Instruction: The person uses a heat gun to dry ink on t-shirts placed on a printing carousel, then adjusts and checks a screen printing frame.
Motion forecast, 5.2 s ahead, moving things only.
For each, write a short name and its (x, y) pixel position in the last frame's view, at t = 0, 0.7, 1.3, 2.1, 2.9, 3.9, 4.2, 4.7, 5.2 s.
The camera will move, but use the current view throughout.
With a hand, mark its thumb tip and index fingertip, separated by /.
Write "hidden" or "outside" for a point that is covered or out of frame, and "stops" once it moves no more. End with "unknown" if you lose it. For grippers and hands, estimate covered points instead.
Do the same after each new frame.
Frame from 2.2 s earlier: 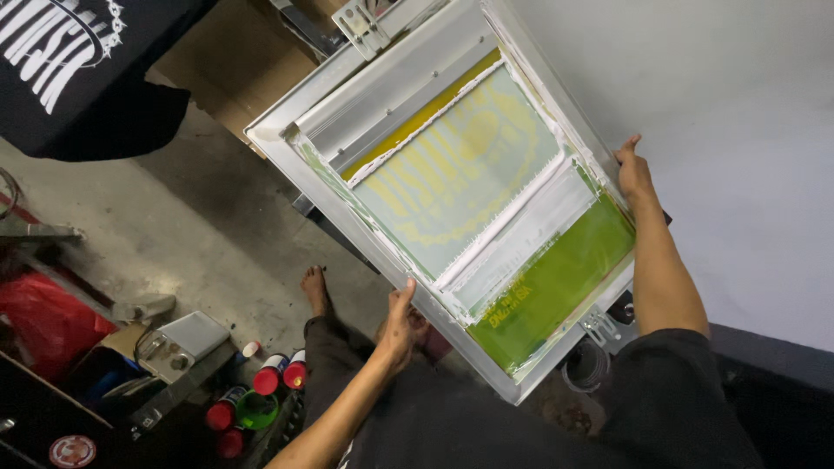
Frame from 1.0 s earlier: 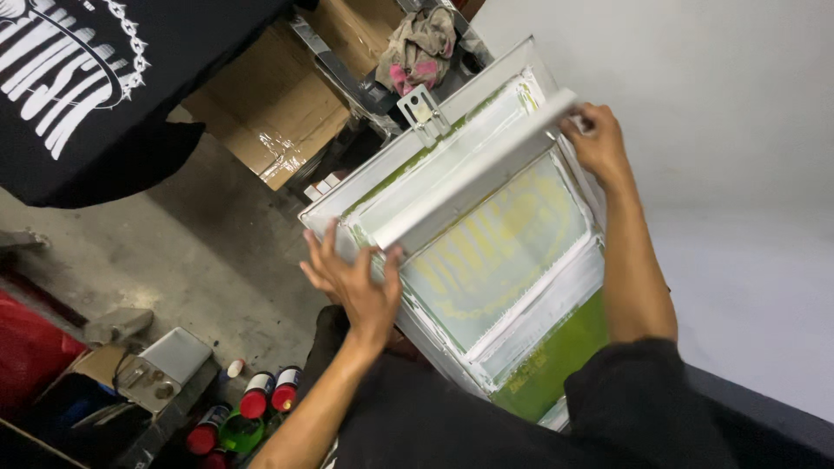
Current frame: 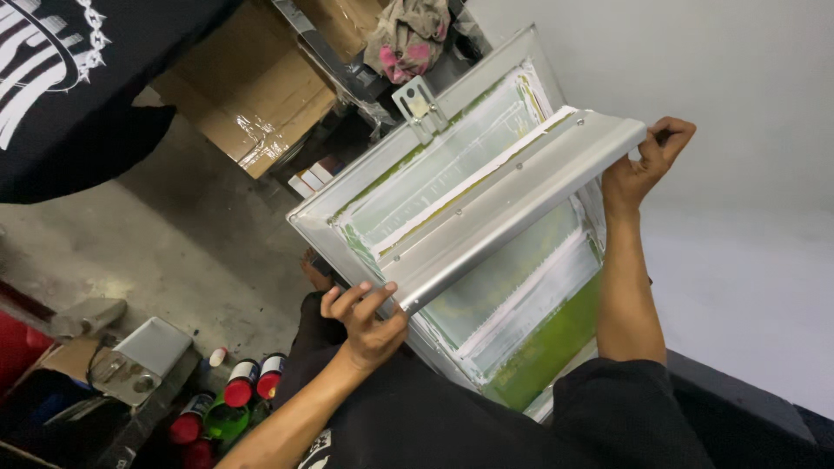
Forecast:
aluminium squeegee with yellow blade: (511, 208) (485, 186) (461, 149) (444, 136) (436, 135) (431, 152) (429, 152) (427, 163) (427, 163)
left hand: (386, 302)/(402, 321) (390, 276)/(392, 285) (374, 231)/(357, 246) (361, 210)/(339, 201) (348, 199)/(287, 161) (351, 208)/(280, 167) (351, 208)/(275, 175) (339, 210)/(253, 167) (339, 284)/(353, 271)
right hand: (630, 143)/(633, 157) (596, 108)/(593, 126) (562, 73)/(558, 77) (548, 59)/(540, 66) (535, 64)/(538, 59) (511, 95)/(498, 46) (515, 91)/(491, 66) (514, 93)/(510, 48) (564, 242)/(568, 211)

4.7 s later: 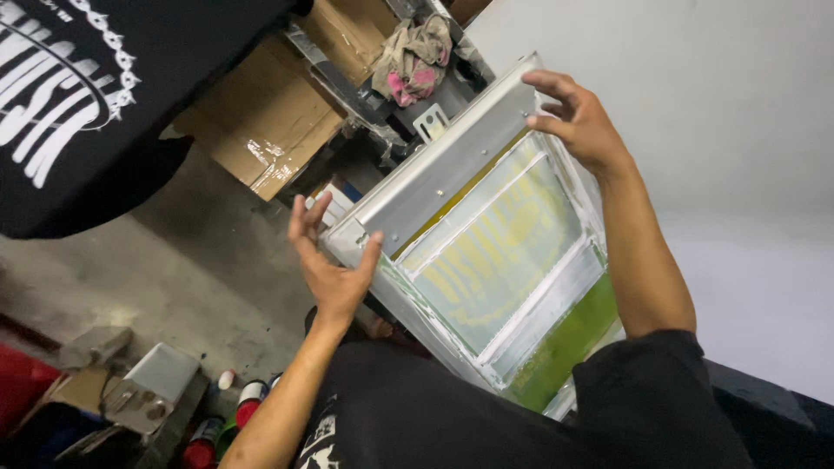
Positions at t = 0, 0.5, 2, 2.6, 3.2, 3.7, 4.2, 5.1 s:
left hand: (377, 233)/(300, 197) (380, 301)/(392, 289) outside (29, 408)/(47, 359) outside unknown
right hand: (528, 119)/(523, 79) (578, 251)/(579, 222) (435, 446)/(414, 390) (233, 272)/(140, 300) (74, 100)/(30, 112) outside outside outside

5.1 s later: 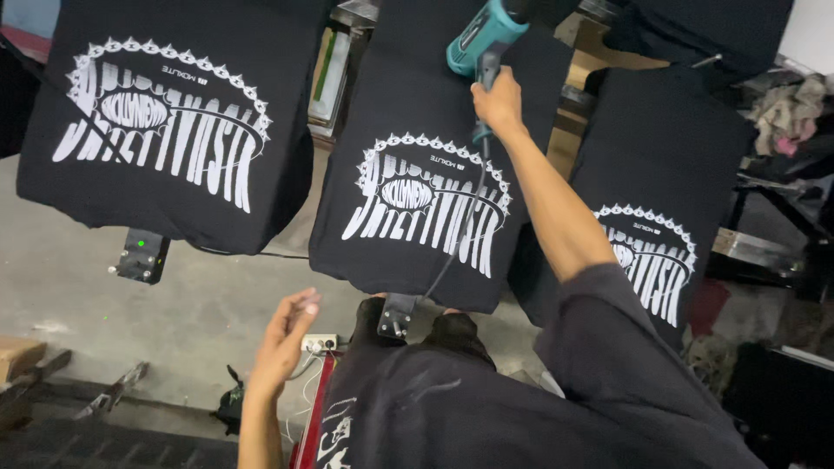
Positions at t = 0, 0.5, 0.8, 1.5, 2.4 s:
teal heat gun: (486, 46) (636, 246) (698, 358) outside (654, 325)
left hand: (313, 308)/(317, 293) (228, 225)/(215, 214) (478, 423)/(490, 354) (555, 384)/(530, 350) (466, 290)/(444, 248)
right hand: (478, 83)/(489, 79) (589, 267)/(578, 269) (627, 357)/(634, 352) outside/(751, 390) (640, 320)/(575, 323)

